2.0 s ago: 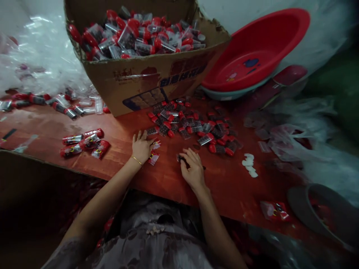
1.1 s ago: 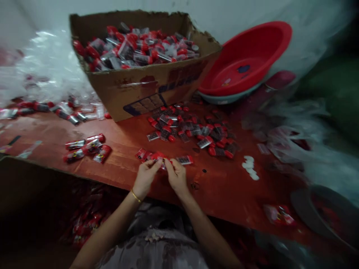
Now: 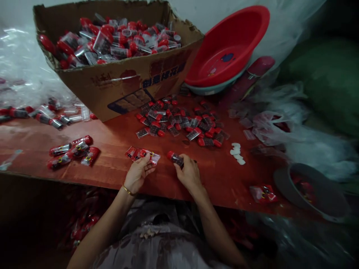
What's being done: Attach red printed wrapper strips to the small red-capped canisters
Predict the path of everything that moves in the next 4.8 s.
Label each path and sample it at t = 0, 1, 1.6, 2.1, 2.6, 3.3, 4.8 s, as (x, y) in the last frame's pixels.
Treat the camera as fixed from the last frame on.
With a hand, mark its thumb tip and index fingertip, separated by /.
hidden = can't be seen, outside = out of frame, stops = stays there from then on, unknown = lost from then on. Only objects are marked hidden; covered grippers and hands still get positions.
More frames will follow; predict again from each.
small red-capped canister: (176, 158) (175, 176) (172, 177) (169, 168) (161, 165) (155, 161) (99, 144)
red printed wrapper sleeve: (150, 157) (158, 164) (156, 164) (159, 156) (153, 155) (151, 157) (99, 142)
left hand: (151, 154)/(151, 157) (158, 159)/(158, 163) (162, 165)/(160, 164) (164, 167)/(162, 161) (160, 160)/(161, 164) (162, 161)/(165, 163) (110, 147)/(95, 141)
right hand: (176, 163)/(177, 158) (182, 172)/(174, 174) (178, 173)/(172, 176) (177, 170)/(169, 171) (170, 170)/(163, 168) (165, 169)/(158, 169) (167, 159)/(168, 150)

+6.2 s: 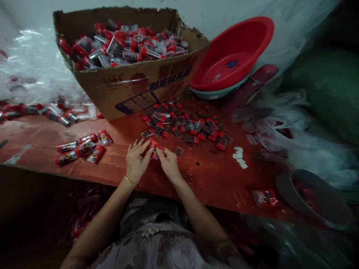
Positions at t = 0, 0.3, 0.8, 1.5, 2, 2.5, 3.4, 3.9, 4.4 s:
small red-capped canister: (178, 153) (178, 153) (178, 153) (177, 155) (177, 156) (176, 171) (164, 164) (162, 162) (162, 161)
red printed wrapper sleeve: (155, 148) (156, 150) (165, 147) (155, 154) (153, 156) (157, 159) (155, 149) (152, 149) (153, 151)
left hand: (152, 149)/(150, 141) (154, 153)/(155, 155) (152, 147)/(145, 132) (154, 149)/(153, 150) (151, 151)/(151, 155) (156, 153)/(155, 157) (161, 158)/(158, 157) (156, 156)/(157, 156) (156, 156)/(160, 158)
right hand: (157, 149)/(154, 155) (161, 150)/(159, 161) (170, 144)/(166, 155) (175, 152)/(170, 149) (177, 161)/(177, 153) (178, 177)/(174, 165) (163, 171)/(165, 160) stops

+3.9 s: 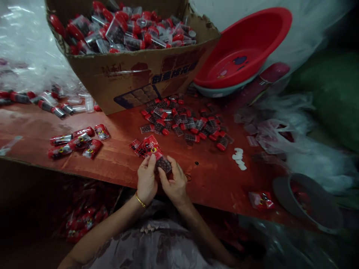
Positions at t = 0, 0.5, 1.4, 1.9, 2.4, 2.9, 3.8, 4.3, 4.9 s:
small red-capped canister: (162, 161) (162, 161) (166, 158) (160, 162) (153, 157) (132, 148) (99, 134) stops
red printed wrapper sleeve: (152, 146) (152, 149) (157, 143) (149, 152) (151, 154) (131, 147) (99, 134) stops
red printed wrapper sleeve: hidden hidden hidden hidden hidden (149, 152) (157, 147) (158, 153) (155, 155)
left hand: (155, 154)/(157, 155) (156, 154)/(159, 156) (160, 152)/(165, 154) (161, 150)/(162, 150) (164, 157)/(168, 158) (93, 124)/(109, 125) (154, 150)/(157, 144) (155, 152)/(156, 151) (160, 155)/(158, 154)
right hand: (162, 168)/(164, 156) (162, 168)/(165, 156) (164, 165)/(167, 153) (158, 168)/(160, 154) (158, 164)/(164, 170) (185, 142)/(187, 137) (158, 148)/(156, 150) (166, 152)/(162, 150) (164, 154)/(160, 159)

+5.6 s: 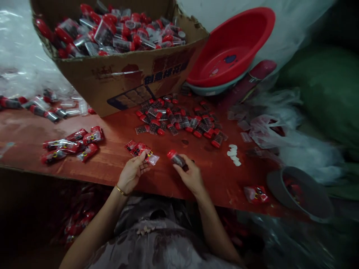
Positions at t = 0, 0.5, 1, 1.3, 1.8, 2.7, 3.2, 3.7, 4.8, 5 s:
small red-capped canister: (177, 158) (168, 172) (166, 165) (162, 164) (157, 162) (159, 160) (157, 159) (153, 160) (95, 132) (93, 133)
red printed wrapper sleeve: (149, 155) (152, 160) (152, 152) (150, 152) (142, 156) (148, 154) (147, 154) (146, 155) (95, 132) (93, 133)
left hand: (147, 152)/(148, 157) (150, 157)/(151, 158) (159, 163)/(156, 159) (156, 157)/(156, 157) (156, 159)/(159, 155) (157, 156)/(161, 152) (159, 159)/(161, 155) (157, 157)/(160, 160) (95, 132)/(107, 133) (141, 148)/(139, 143)
right hand: (175, 164)/(176, 156) (169, 180)/(167, 168) (163, 170)/(164, 159) (160, 170)/(162, 158) (159, 167)/(157, 161) (160, 164)/(160, 162) (157, 163)/(158, 159) (160, 163)/(158, 166) (196, 142)/(207, 137) (175, 150)/(186, 144)

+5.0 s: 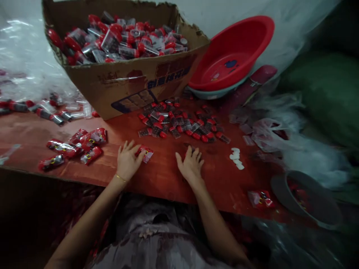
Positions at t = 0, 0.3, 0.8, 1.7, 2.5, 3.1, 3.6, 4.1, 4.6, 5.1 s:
small red-capped canister: (194, 152) (189, 153) (180, 155) (180, 155) (182, 162) (172, 174) (170, 167) (165, 168) stops
red printed wrapper sleeve: (145, 154) (146, 156) (146, 157) (152, 153) (154, 156) (159, 163) (157, 156) (152, 156) (153, 151) (159, 154)
left hand: (144, 151)/(142, 146) (146, 156)/(148, 153) (144, 153)/(146, 150) (152, 155)/(152, 155) (155, 150)/(154, 153) (159, 158)/(159, 157) (164, 163)/(161, 160) (163, 162)/(167, 159) (164, 166)/(168, 162) (167, 169)/(169, 165)
right hand: (178, 153)/(189, 147) (164, 161)/(166, 153) (159, 163)/(157, 158) (156, 157)/(155, 163) (183, 168)/(180, 167) (175, 177)/(175, 181) (171, 171)/(171, 178) (165, 173)/(162, 180) (163, 172)/(159, 176) (170, 159)/(168, 163)

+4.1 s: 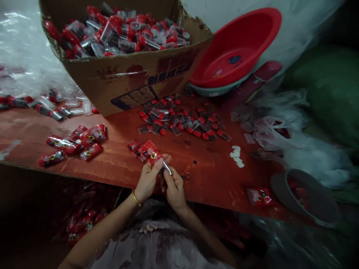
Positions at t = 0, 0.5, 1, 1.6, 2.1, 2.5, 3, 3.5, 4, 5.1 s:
small red-capped canister: (164, 164) (162, 161) (162, 163) (173, 163) (172, 158) (174, 161) (174, 160) (173, 160) (171, 159) (168, 161)
red printed wrapper sleeve: (151, 152) (153, 148) (159, 150) (172, 161) (171, 156) (172, 159) (173, 158) (172, 157) (170, 156) (162, 150)
left hand: (163, 159)/(166, 156) (164, 163)/(167, 159) (166, 166)/(169, 162) (166, 167)/(170, 158) (162, 161)/(164, 160) (162, 161)/(162, 164) (163, 161)/(164, 162) (162, 161)/(163, 164) (162, 163)/(164, 157) (165, 159)/(166, 160)
right hand: (164, 170)/(161, 176) (163, 168)/(159, 173) (169, 156)/(168, 160) (169, 165)/(169, 162) (168, 163)/(168, 163) (168, 165)/(168, 163) (168, 164)/(168, 163) (167, 164)/(167, 161) (164, 164)/(163, 160) (170, 168)/(169, 160)

